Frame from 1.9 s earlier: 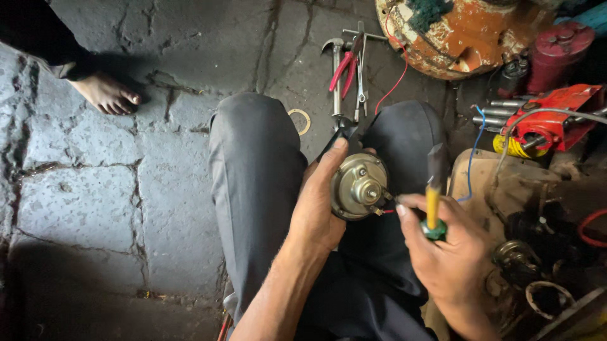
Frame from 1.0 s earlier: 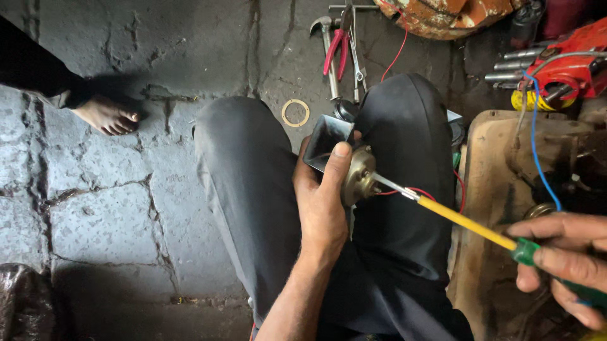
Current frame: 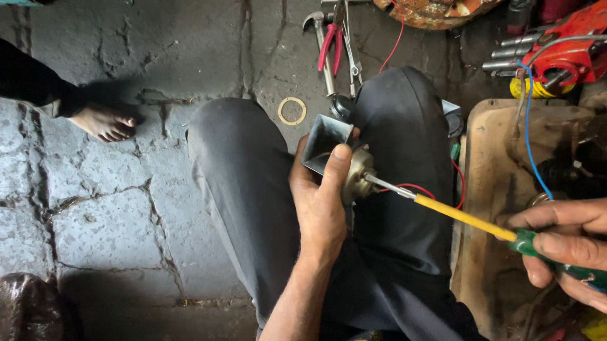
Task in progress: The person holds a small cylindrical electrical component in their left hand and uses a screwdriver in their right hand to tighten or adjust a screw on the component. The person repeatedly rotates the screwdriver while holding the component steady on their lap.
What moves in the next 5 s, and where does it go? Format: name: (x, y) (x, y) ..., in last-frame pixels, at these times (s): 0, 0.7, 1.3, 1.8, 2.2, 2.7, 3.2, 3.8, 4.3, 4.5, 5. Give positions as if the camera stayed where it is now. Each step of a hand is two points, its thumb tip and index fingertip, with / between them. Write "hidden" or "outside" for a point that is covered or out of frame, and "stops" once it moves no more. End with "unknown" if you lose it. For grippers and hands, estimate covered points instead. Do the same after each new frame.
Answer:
metal horn with black trumpet: (343, 166) (342, 165) (342, 162) (356, 176) (360, 178) (363, 177) (362, 179) (364, 178) (357, 172) (346, 167) (342, 168)
yellow screwdriver with green handle: (493, 230) (491, 229) (484, 211) (413, 155) (476, 77) (436, 83) (436, 83) (430, 87) (435, 180) (481, 228) (487, 236)
blue wire: (528, 144) (529, 143) (586, 114) (459, 87) (463, 86) (472, 82) (464, 77) (463, 81) (463, 99) (534, 146) (535, 149)
left hand: (344, 146)/(344, 130) (343, 146)/(341, 130) (340, 144)/(341, 132) (328, 144)/(350, 134) (328, 143)/(355, 136) (330, 141)/(357, 134) (331, 142)/(358, 135) (331, 141)/(358, 134) (337, 141)/(357, 137) (337, 146)/(341, 134) (339, 146)/(338, 132)
right hand: (549, 238)/(521, 229) (527, 238)/(497, 230) (516, 243)/(514, 206) (451, 203)/(437, 158) (428, 150)/(482, 105) (410, 150)/(451, 111) (412, 148)/(448, 111) (409, 149)/(447, 107) (472, 227)/(463, 181) (515, 254)/(508, 223) (524, 261)/(512, 227)

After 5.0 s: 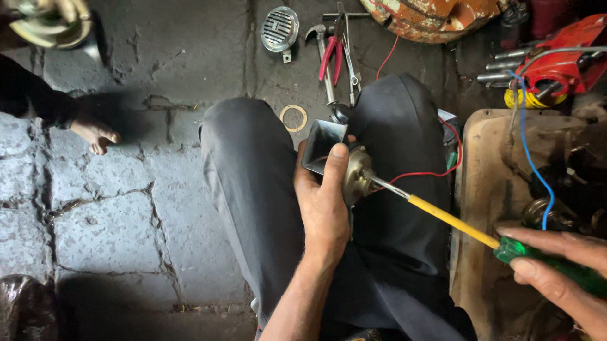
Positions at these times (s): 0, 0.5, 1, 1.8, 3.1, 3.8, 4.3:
metal horn with black trumpet: (343, 168) (343, 167) (343, 167) (355, 180) (358, 182) (360, 180) (341, 170)
yellow screwdriver with green handle: (484, 239) (485, 233) (485, 229) (403, 103) (388, 103) (387, 105) (475, 218)
blue wire: (527, 154) (524, 151) (526, 147) (461, 98) (464, 104) (463, 101) (525, 146)
left hand: (340, 146)/(340, 134) (342, 148)/(340, 136) (342, 149)/(340, 137) (328, 147)/(349, 140) (330, 145)/(352, 142) (331, 146)/(354, 142) (331, 147)/(335, 137)
right hand: (520, 263)/(508, 230) (524, 257)/(510, 228) (512, 248)/(498, 235) (408, 153)/(427, 124) (398, 146)/(416, 121) (398, 146)/(415, 121) (503, 247)/(498, 216)

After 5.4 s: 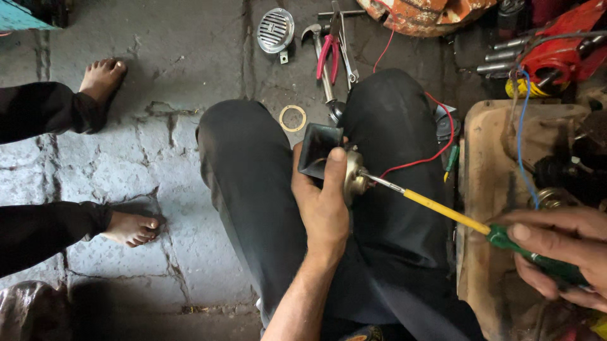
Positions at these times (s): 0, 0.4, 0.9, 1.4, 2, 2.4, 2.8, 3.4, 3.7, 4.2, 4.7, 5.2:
metal horn with black trumpet: (338, 169) (337, 166) (350, 179) (353, 182) (354, 181) (350, 176) (334, 171) (329, 177) (330, 176) (327, 175) (335, 182) (340, 185)
yellow screwdriver with green handle: (474, 224) (468, 214) (393, 128) (370, 120) (367, 119) (419, 189) (466, 232) (456, 240) (464, 238) (456, 229) (447, 148) (366, 124)
blue wire: (520, 142) (599, 161) (438, 88) (468, 103) (461, 101) (468, 115) (523, 143) (510, 154) (512, 151) (500, 152) (481, 135) (453, 111)
left hand: (339, 151)/(336, 141) (339, 152)/(334, 140) (323, 147)/(345, 144) (325, 145)/(351, 143) (325, 146)/(348, 142) (332, 146)/(353, 144) (332, 153)/(332, 142) (332, 163)/(330, 151) (333, 162)/(331, 150) (331, 165)/(329, 152) (313, 154)/(331, 149) (309, 151)/(333, 148)
right hand: (515, 229)/(491, 236) (504, 244)/(494, 206) (410, 166)/(424, 135) (385, 157)/(402, 128) (381, 154)/(399, 126) (451, 221)/(453, 185) (499, 262)/(494, 240) (493, 244)/(480, 251) (502, 245)/(484, 255) (488, 259)/(482, 228) (465, 196)/(477, 177) (376, 159)/(395, 138)

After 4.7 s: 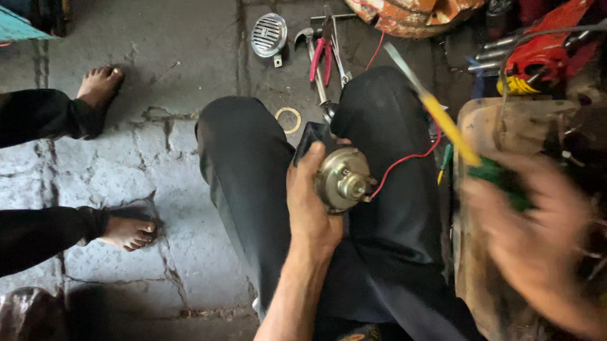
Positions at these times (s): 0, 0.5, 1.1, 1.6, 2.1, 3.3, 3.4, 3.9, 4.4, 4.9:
yellow screwdriver with green handle: (455, 138) (372, 114) (362, 113) (360, 112) (442, 197) (462, 236) (462, 236) (462, 236) (470, 221) (409, 128)
blue wire: (491, 125) (464, 97) (461, 98) (460, 97) (489, 136) (522, 147) (518, 147) (518, 145) (583, 111) (450, 96)
left hand: (317, 146)/(335, 142) (312, 144)/(337, 140) (313, 144)/(339, 139) (314, 144)/(339, 139) (330, 146)/(337, 138) (343, 156)/(338, 142) (343, 156)/(338, 142) (343, 157)/(335, 140) (339, 159)/(334, 143) (316, 148)/(342, 143)
right hand: (476, 187)/(487, 168) (383, 151)/(402, 127) (377, 152)/(395, 130) (375, 153)/(393, 130) (476, 233)/(471, 206) (508, 235)/(476, 255) (510, 237)/(476, 257) (504, 235)/(474, 255) (500, 254)/(503, 219) (427, 173)/(439, 155)

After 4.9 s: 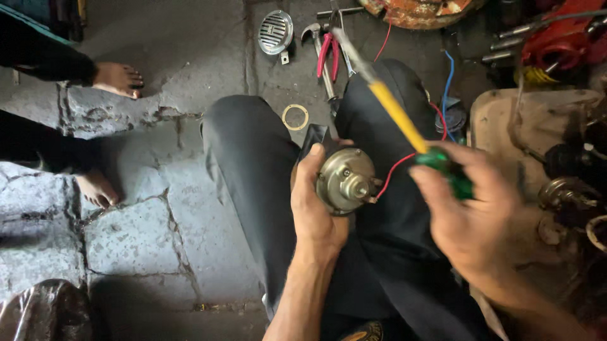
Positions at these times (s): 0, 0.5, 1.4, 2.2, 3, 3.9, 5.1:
metal horn with black trumpet: (343, 177) (346, 180) (342, 177) (331, 167) (332, 170) (350, 179) (350, 180)
yellow screwdriver with green handle: (406, 127) (361, 115) (388, 146) (468, 225) (473, 240) (371, 120) (380, 160)
blue wire: (446, 95) (460, 98) (443, 95) (529, 146) (523, 145) (451, 77) (445, 74)
left hand: (314, 148)/(341, 142) (312, 149)/(339, 143) (315, 149)/(337, 141) (328, 153)/(332, 141) (341, 162)/(335, 152) (318, 148)/(342, 143) (321, 150)/(349, 149)
right hand: (423, 172)/(436, 154) (378, 154)/(396, 134) (412, 184)/(418, 159) (495, 258)/(485, 235) (512, 239)/(491, 264) (394, 164)/(409, 140) (409, 190)/(413, 162)

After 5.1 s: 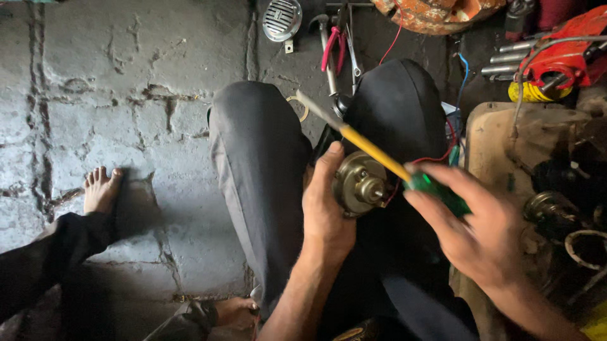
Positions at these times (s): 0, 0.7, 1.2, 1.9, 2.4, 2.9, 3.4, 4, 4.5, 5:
metal horn with black trumpet: (357, 180) (342, 169) (341, 167) (341, 166) (342, 166) (342, 166) (349, 177) (348, 184) (344, 176) (345, 176)
yellow screwdriver with green handle: (389, 163) (452, 241) (457, 238) (466, 223) (466, 224) (472, 220) (454, 154) (362, 105) (366, 97) (364, 100)
blue wire: (462, 85) (525, 166) (526, 162) (533, 161) (518, 158) (548, 177) (494, 118) (506, 83) (509, 65) (508, 69)
left hand: (331, 148)/(358, 149) (344, 156)/(327, 131) (347, 157)/(340, 142) (349, 152)/(340, 137) (351, 155)/(341, 140) (351, 154)/(343, 144) (330, 150)/(345, 143) (317, 147)/(351, 145) (312, 138)/(347, 140) (311, 138)/(347, 140)
right hand: (415, 194)/(421, 168) (495, 259)/(476, 263) (489, 260)/(481, 259) (490, 256)/(493, 220) (512, 239)/(489, 229) (508, 250)/(503, 212) (473, 205)/(485, 177) (378, 148)/(395, 117) (379, 142)/(395, 110) (380, 147)/(397, 112)

